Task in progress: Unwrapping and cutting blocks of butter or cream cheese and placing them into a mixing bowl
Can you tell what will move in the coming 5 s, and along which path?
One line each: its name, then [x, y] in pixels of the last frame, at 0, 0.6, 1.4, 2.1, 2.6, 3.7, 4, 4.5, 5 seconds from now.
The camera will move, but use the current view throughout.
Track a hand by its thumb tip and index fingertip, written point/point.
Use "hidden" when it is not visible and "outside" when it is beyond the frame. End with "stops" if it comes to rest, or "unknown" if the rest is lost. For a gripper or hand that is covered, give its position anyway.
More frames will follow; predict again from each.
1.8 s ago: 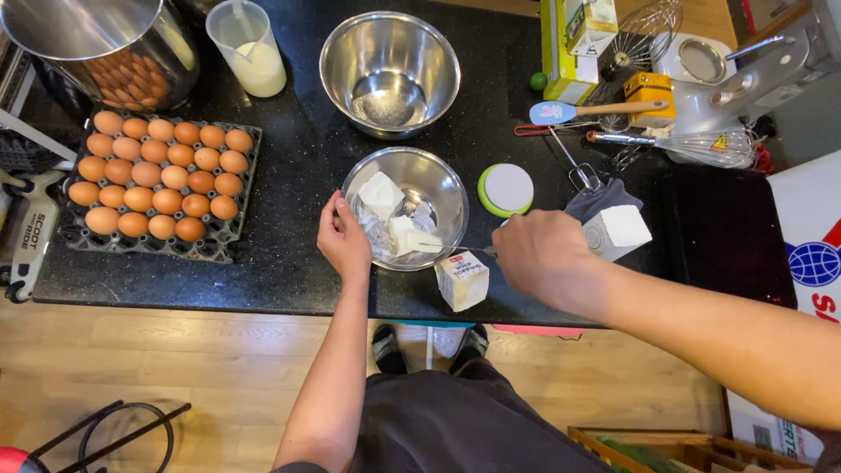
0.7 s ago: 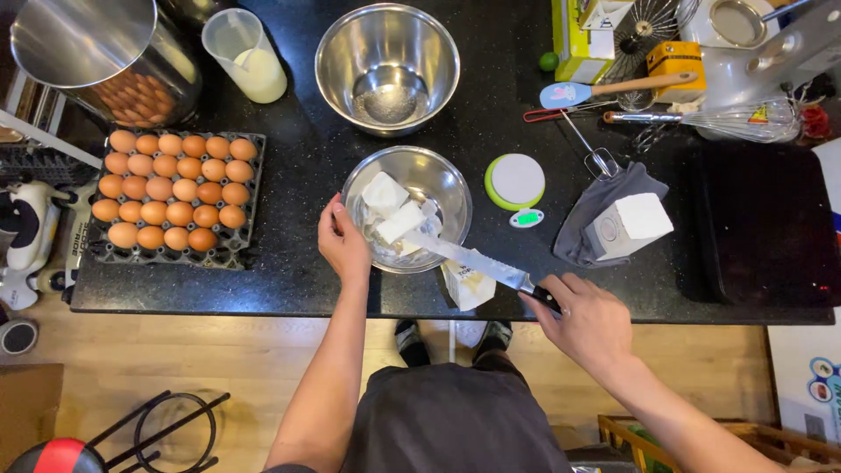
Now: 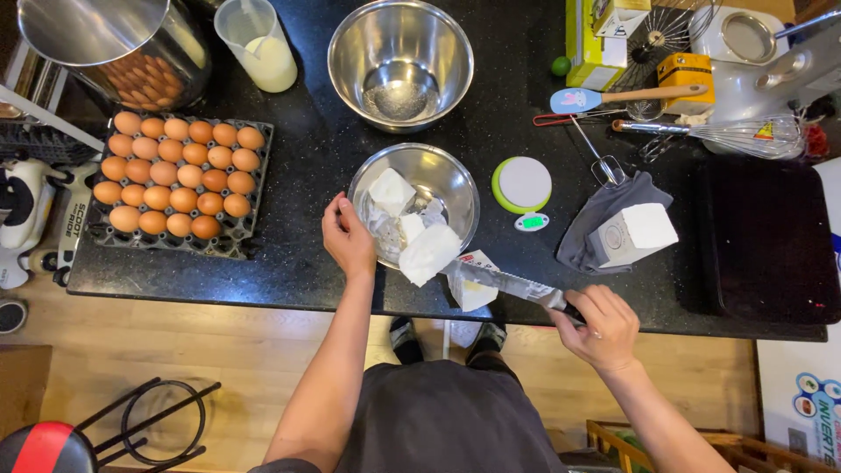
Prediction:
long knife with black handle: [515, 285] [495, 268] [527, 283] [579, 320] [589, 314] [649, 311] [624, 298] [574, 270] [568, 224]
cut-open whipping cream carton: [472, 282] [472, 282] [472, 282] [488, 281] [502, 278] [506, 263] [494, 268] [495, 273] [512, 276]
white block of solid cream: [430, 254] [426, 207] [451, 203] [506, 270] [517, 275] [509, 260] [497, 264] [498, 271] [517, 274]
left hand: [344, 200]/[342, 195] [334, 221]/[333, 212] [437, 318]/[415, 291] [500, 304]/[477, 268] [512, 303]/[487, 268] [515, 288]/[484, 253] [507, 294]/[475, 253] [509, 300]/[476, 253] [514, 308]/[495, 249]
right hand: [553, 308]/[569, 298] [531, 306]/[546, 320] [548, 299]/[560, 333] [626, 357]/[647, 382] [637, 346]/[637, 337] [695, 359]/[695, 326] [658, 343]/[661, 338] [547, 318]/[577, 322] [506, 299]/[543, 274]

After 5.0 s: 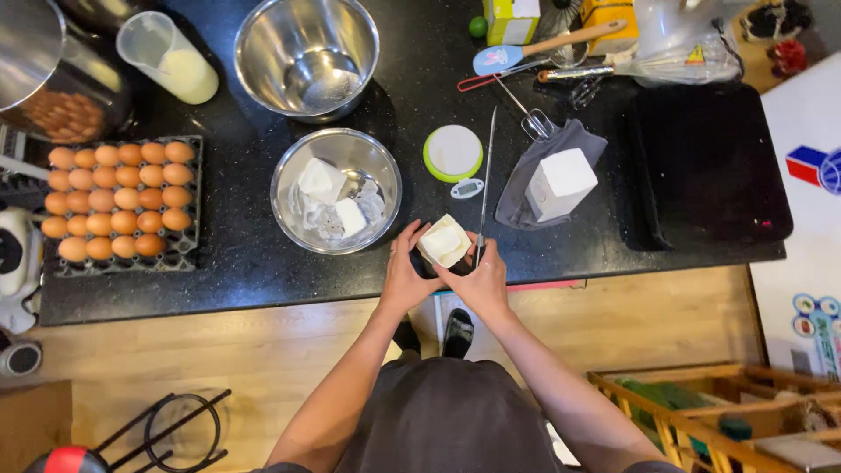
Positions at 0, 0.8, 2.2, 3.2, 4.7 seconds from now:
long knife with black handle: [486, 184] [690, 456] outside outside [646, 139]
cut-open whipping cream carton: [444, 243] [594, 417] outside outside [518, 205]
white block of solid cream: [445, 240] [592, 413] outside outside [514, 206]
left hand: [449, 274]/[419, 220] [557, 429]/[582, 388] [602, 471]/outside outside [523, 237]/[468, 165]
right hand: [437, 267]/[471, 237] [575, 422]/[616, 440] outside outside [593, 214]/[598, 220]

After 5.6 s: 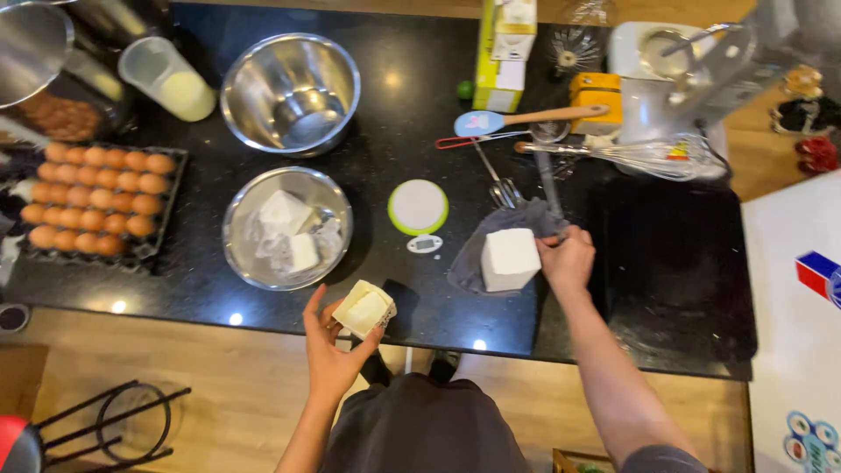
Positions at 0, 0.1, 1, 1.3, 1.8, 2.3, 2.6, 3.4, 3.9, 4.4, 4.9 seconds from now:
long knife with black handle: [549, 191] [563, 181] [392, 165] [384, 167] [427, 110] [491, 75] [484, 80] [507, 86] [462, 90] [360, 139] [337, 292]
small steel mixing bowl: [288, 227] [288, 227] [284, 226] [288, 229] [347, 208] [413, 182] [422, 181] [421, 180] [418, 183] [319, 203] [307, 211]
cut-open whipping cream carton: [364, 310] [348, 310] [224, 350] [229, 349] [258, 326] [276, 316] [282, 311] [299, 309] [289, 312] [281, 314] [283, 308]
white block of solid cream: [365, 309] [350, 310] [227, 349] [232, 348] [261, 325] [279, 316] [285, 311] [301, 309] [292, 312] [283, 313] [284, 306]
left hand: [378, 330]/[323, 286] [363, 331]/[308, 289] [248, 364]/[176, 348] [252, 365]/[183, 345] [278, 343]/[219, 319] [297, 333]/[241, 303] [304, 329]/[246, 297] [318, 327]/[262, 291] [310, 330]/[250, 296] [302, 333]/[236, 303] [304, 323]/[246, 300]
right hand: [533, 239]/[554, 242] [538, 239]/[563, 239] [353, 221]/[366, 223] [350, 225]/[366, 220] [398, 194]/[425, 183] [465, 163]/[488, 150] [474, 166]/[499, 151] [498, 174]/[528, 166] [459, 167]/[485, 160] [366, 202]/[392, 184] [364, 318]/[388, 320]

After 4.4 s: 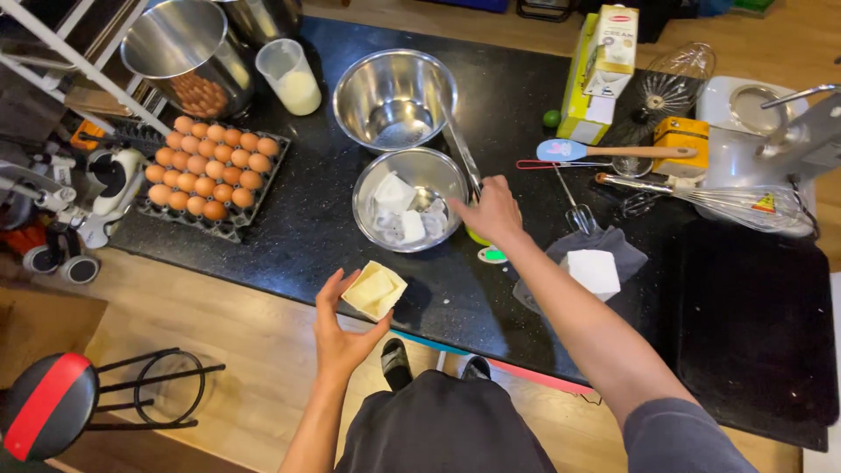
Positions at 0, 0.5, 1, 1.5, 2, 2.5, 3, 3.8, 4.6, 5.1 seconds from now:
long knife with black handle: [460, 147] [424, 279] [400, 308] [395, 305] [403, 306] [405, 289] [408, 280] [416, 291] [415, 299] [435, 298]
cut-open whipping cream carton: [374, 290] [364, 290] [369, 293] [355, 288] [342, 280] [355, 267] [358, 248] [371, 266] [368, 261] [383, 274]
white block of solid cream: [376, 289] [365, 288] [370, 293] [357, 291] hidden hidden hidden hidden hidden hidden
left hand: [388, 312]/[340, 272] [380, 308]/[333, 276] [375, 312]/[348, 281] [358, 306]/[339, 273] [341, 290]/[326, 263] [351, 279]/[339, 250] [348, 256]/[345, 233] [343, 275]/[366, 252] [345, 271]/[360, 252] [355, 281]/[381, 265]
right hand: [454, 205]/[480, 192] [449, 307]/[467, 315] [429, 330]/[458, 348] [422, 324]/[449, 337] [441, 330]/[467, 343] [434, 305]/[461, 329] [441, 305]/[464, 312] [437, 312]/[464, 333] [431, 318]/[457, 326] [449, 316]/[489, 333]

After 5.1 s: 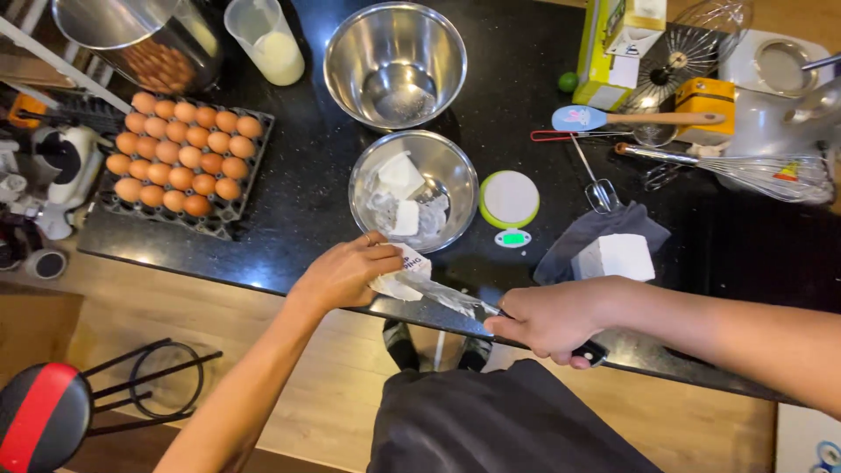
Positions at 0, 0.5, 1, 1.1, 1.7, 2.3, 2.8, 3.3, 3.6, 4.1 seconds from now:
long knife with black handle: [470, 305] [465, 319] [457, 323] [460, 319] [465, 284] [476, 260] [476, 222] [422, 191] [424, 185] [478, 205]
cut-open whipping cream carton: [401, 272] [392, 269] [386, 259] [388, 258] [364, 222] [325, 234] [292, 281] [299, 288] [297, 298] [370, 290]
small white chunk of solid cream: hidden hidden hidden hidden [363, 203] [433, 191] stops
left hand: [370, 281]/[398, 263] [369, 278]/[388, 257] [372, 268]/[383, 242] [374, 264]/[384, 240] [375, 234]/[361, 197] [353, 252]/[313, 221] [322, 287]/[285, 273] [324, 297]/[289, 281] [322, 308]/[288, 292] [392, 311]/[358, 280]
right hand: [488, 325]/[533, 341] [483, 341]/[519, 353] [470, 343]/[498, 362] [468, 336]/[504, 354] [487, 297]/[511, 326] [502, 271]/[511, 305] [503, 264]/[521, 258] [456, 224]/[474, 208] [454, 219]/[473, 208] [489, 266]/[513, 257]

